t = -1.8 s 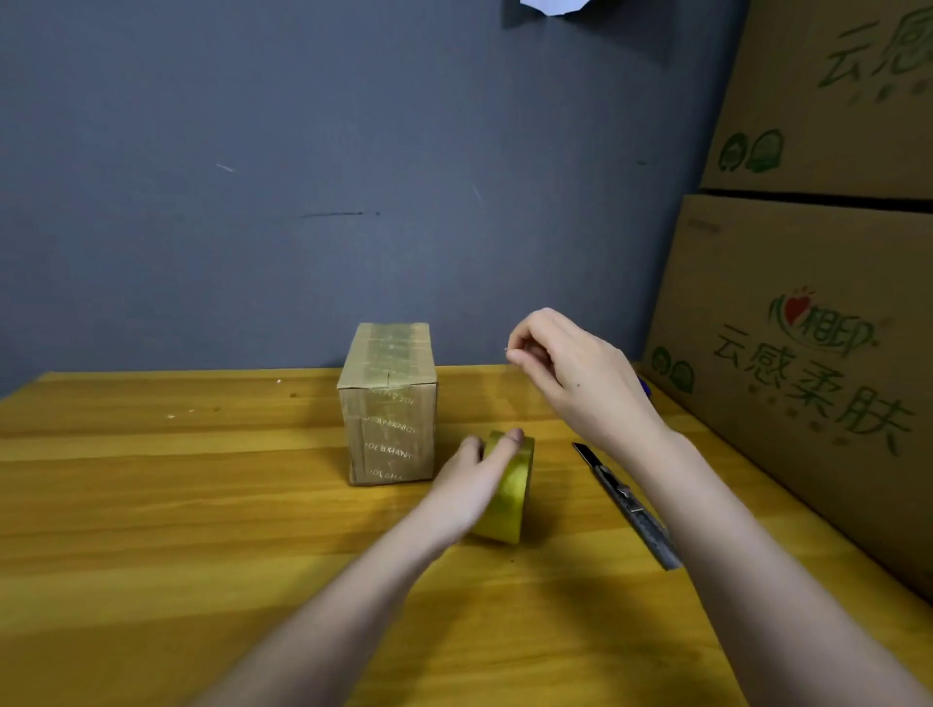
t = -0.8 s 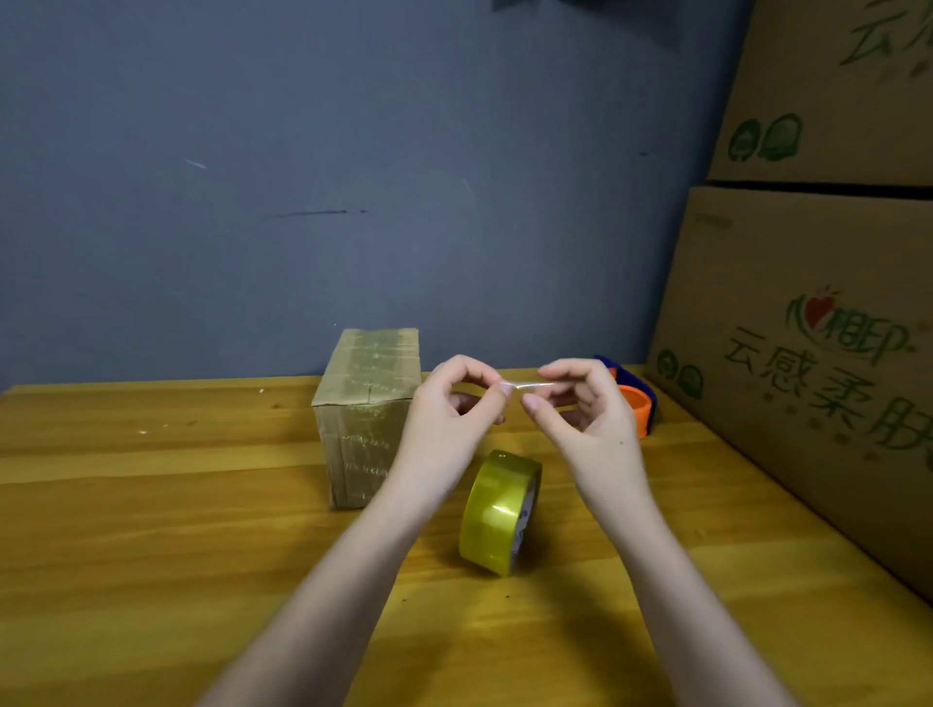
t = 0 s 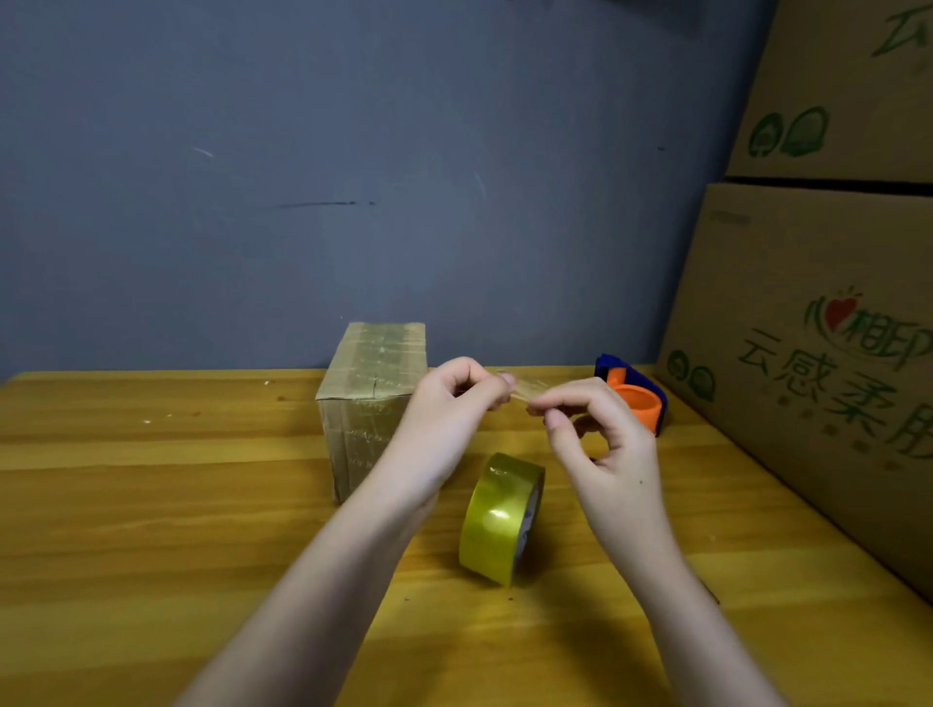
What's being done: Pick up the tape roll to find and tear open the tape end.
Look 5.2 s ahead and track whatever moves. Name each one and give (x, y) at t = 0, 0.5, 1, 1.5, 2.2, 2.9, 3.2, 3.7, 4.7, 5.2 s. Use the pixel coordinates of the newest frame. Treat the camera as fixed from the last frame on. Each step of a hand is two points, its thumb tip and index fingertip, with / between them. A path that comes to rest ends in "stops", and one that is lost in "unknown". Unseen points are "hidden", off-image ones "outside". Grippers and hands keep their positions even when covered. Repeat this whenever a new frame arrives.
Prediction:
yellowish clear tape roll: (501, 519) (505, 521) (509, 520) (508, 522) (511, 523) (510, 528) (510, 533) (513, 528) (496, 470) (472, 450)
left hand: (512, 373)/(502, 397) (513, 381)/(511, 402) (517, 382)/(506, 400) (529, 391)/(535, 369) (528, 392)/(525, 396) (519, 401)/(498, 409) (472, 439)/(467, 460) (529, 462)/(537, 498) (529, 496)/(518, 482) (536, 493)/(518, 421)
right hand: (549, 409)/(527, 398) (539, 402)/(534, 381) (542, 404)/(534, 394) (541, 402)/(533, 393) (547, 392)/(546, 367) (537, 401)/(528, 394) (529, 396)/(520, 395) (537, 385)/(535, 386) (522, 426)/(511, 414) (506, 387)/(489, 389)

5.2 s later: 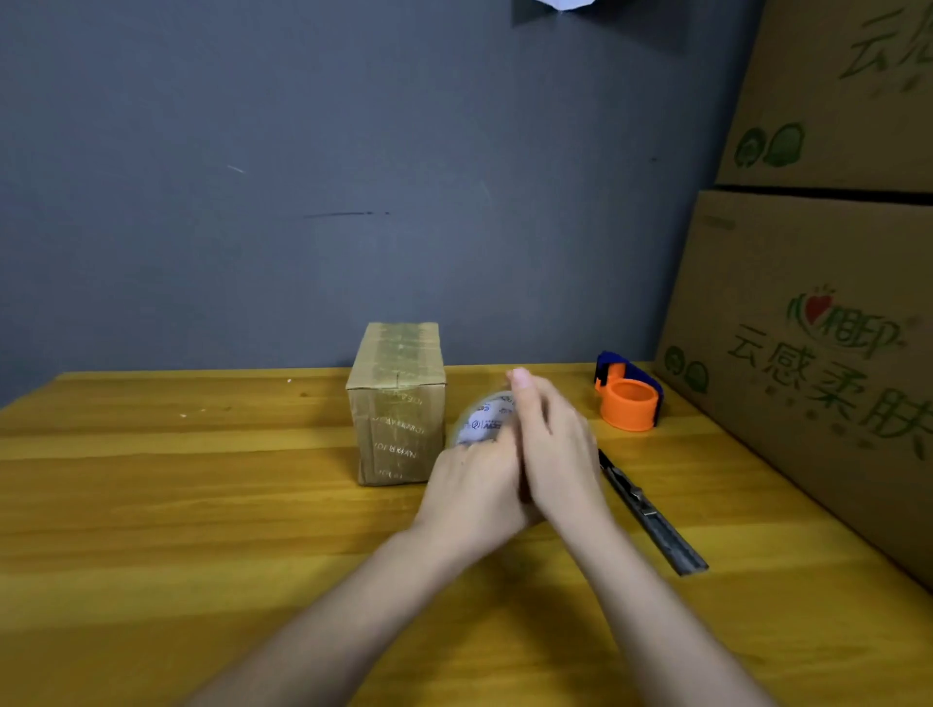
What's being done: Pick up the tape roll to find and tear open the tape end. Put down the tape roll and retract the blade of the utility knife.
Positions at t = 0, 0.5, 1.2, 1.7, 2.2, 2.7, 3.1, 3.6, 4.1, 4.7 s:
yellowish clear tape roll: (487, 427) (523, 490) (530, 496) (527, 435) (557, 377) (561, 400) stops
black and silver utility knife: (649, 515) (649, 515) (649, 515) (649, 515) (649, 515) (649, 515) (649, 515) (642, 514) (548, 430) (540, 428)
left hand: (543, 466)/(527, 404) (568, 551)/(540, 493) (563, 563)/(531, 511) (575, 468)/(560, 418) (564, 399)/(565, 378) (558, 424)/(565, 397) (585, 448)/(586, 413) (616, 502)/(600, 468) (551, 460)/(553, 467) (544, 488)/(546, 493)
right hand: (517, 372)/(501, 376) (513, 382)/(466, 439) (539, 377)/(515, 426) (541, 391)/(527, 387) (583, 370)/(588, 367) (572, 407)/(590, 391) (612, 437)/(618, 429) (602, 476)/(637, 490) (538, 411)/(534, 415) (542, 411)/(532, 411)

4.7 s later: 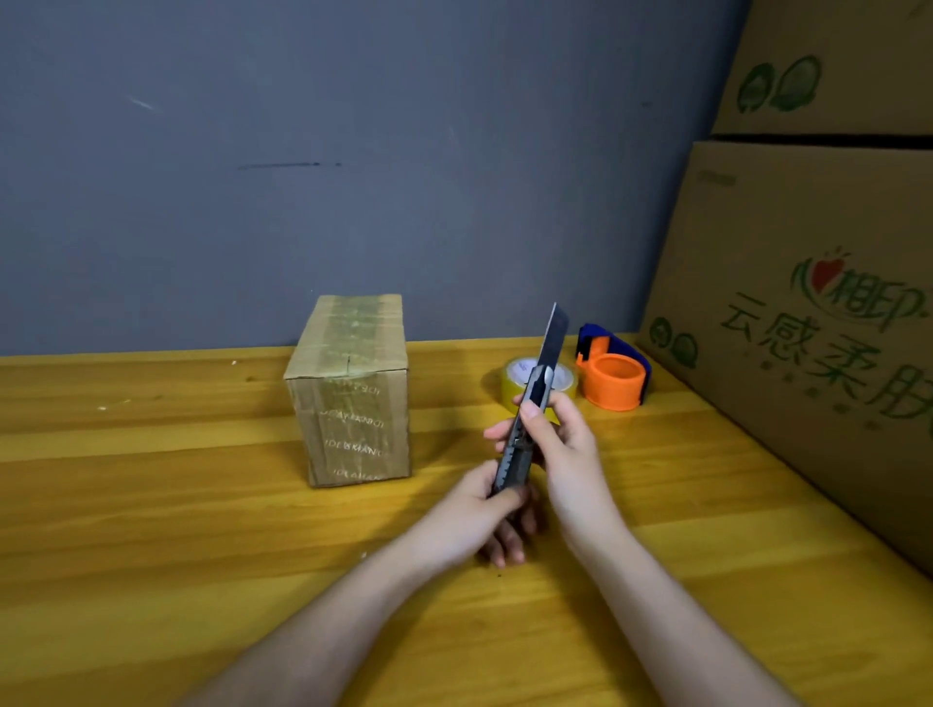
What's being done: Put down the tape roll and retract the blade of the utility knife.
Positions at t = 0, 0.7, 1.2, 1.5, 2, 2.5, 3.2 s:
black and silver utility knife: (522, 434) (496, 428) (499, 430) (506, 413) (477, 402) (470, 405) (472, 413)
left hand: (525, 486)/(526, 493) (512, 489)/(540, 471) (514, 495)/(524, 458) (497, 481)/(494, 444) (485, 446)/(475, 401) (474, 435)/(472, 406) (469, 428)/(461, 412)
right hand: (523, 400)/(510, 399) (481, 456)/(477, 407) (484, 459)/(476, 429) (487, 447)/(494, 414) (473, 416)/(484, 401) (473, 412)/(480, 398) (485, 414)/(482, 407)

